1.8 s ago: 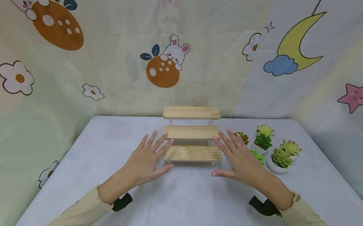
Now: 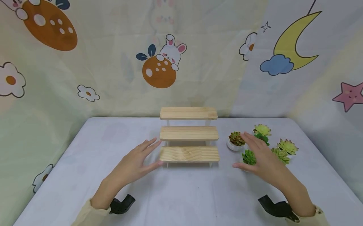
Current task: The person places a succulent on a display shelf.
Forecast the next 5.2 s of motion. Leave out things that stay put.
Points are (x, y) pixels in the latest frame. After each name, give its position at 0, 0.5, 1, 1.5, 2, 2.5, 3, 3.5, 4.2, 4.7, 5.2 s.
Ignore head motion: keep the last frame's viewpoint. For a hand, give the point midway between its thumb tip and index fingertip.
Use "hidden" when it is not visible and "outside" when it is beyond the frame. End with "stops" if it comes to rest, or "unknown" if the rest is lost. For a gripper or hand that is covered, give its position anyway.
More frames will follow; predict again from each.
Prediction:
bright green succulent in round white pot: (249, 160) (249, 160) (249, 160) (249, 160) (249, 161) (245, 162) (244, 162) (243, 161) (234, 155) (210, 151) (193, 150)
right hand: (239, 150) (254, 152) (256, 155) (252, 157) (250, 157) (248, 163) (247, 164) (246, 162) (235, 159) (213, 157) (193, 153)

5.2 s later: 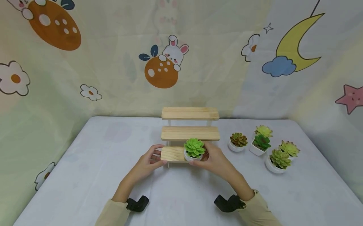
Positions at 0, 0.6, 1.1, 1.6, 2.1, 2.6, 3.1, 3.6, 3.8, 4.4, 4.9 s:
bright green succulent in round white pot: (194, 150) (185, 150) (181, 149) stops
right hand: (194, 154) (187, 154) (186, 153) (187, 151) (212, 142) (238, 135) (243, 137) (240, 138) (240, 138) (238, 144) (235, 146)

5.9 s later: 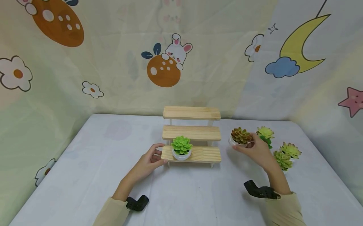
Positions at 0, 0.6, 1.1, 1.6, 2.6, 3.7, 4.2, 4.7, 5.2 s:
reddish-brown succulent in round white pot: (240, 138) (230, 140) (219, 143) (211, 147) (205, 149) stops
right hand: (242, 141) (231, 142) (221, 146) (213, 150) (208, 152) (211, 151) (232, 144) (263, 143) (285, 148)

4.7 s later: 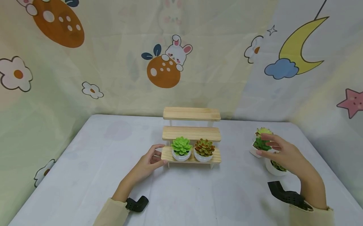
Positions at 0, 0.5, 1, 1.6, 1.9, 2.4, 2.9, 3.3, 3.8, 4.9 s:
olive green succulent in round white pot: (277, 165) (277, 165) (278, 164) (273, 164) (272, 163) (268, 163) (268, 163) (268, 163) (268, 163) (258, 150)
right hand: (262, 143) (285, 149) (287, 154) (283, 154) (282, 154) (276, 158) (273, 161) (275, 163) (274, 163) (263, 149)

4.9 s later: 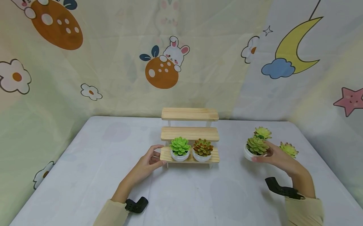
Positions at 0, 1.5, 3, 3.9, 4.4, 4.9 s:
olive green succulent in round white pot: (256, 149) (217, 126) (185, 125) (181, 126) stops
right hand: (261, 149) (217, 130) (186, 129) (181, 130) (193, 129) (226, 131)

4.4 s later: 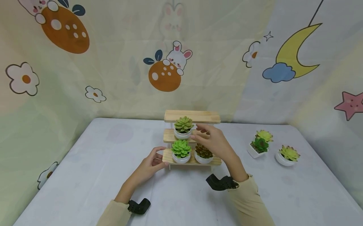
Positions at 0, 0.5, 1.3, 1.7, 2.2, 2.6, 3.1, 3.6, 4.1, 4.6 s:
dark green succulent in square white pot: (258, 148) (258, 148) (258, 148) (258, 148) (256, 147) (251, 147) (250, 147) (249, 142) (244, 131) (228, 130)
right hand: (195, 131) (227, 133) (267, 139) (268, 145) (263, 149) (258, 149) (257, 149) (257, 143) (248, 134) (233, 134)

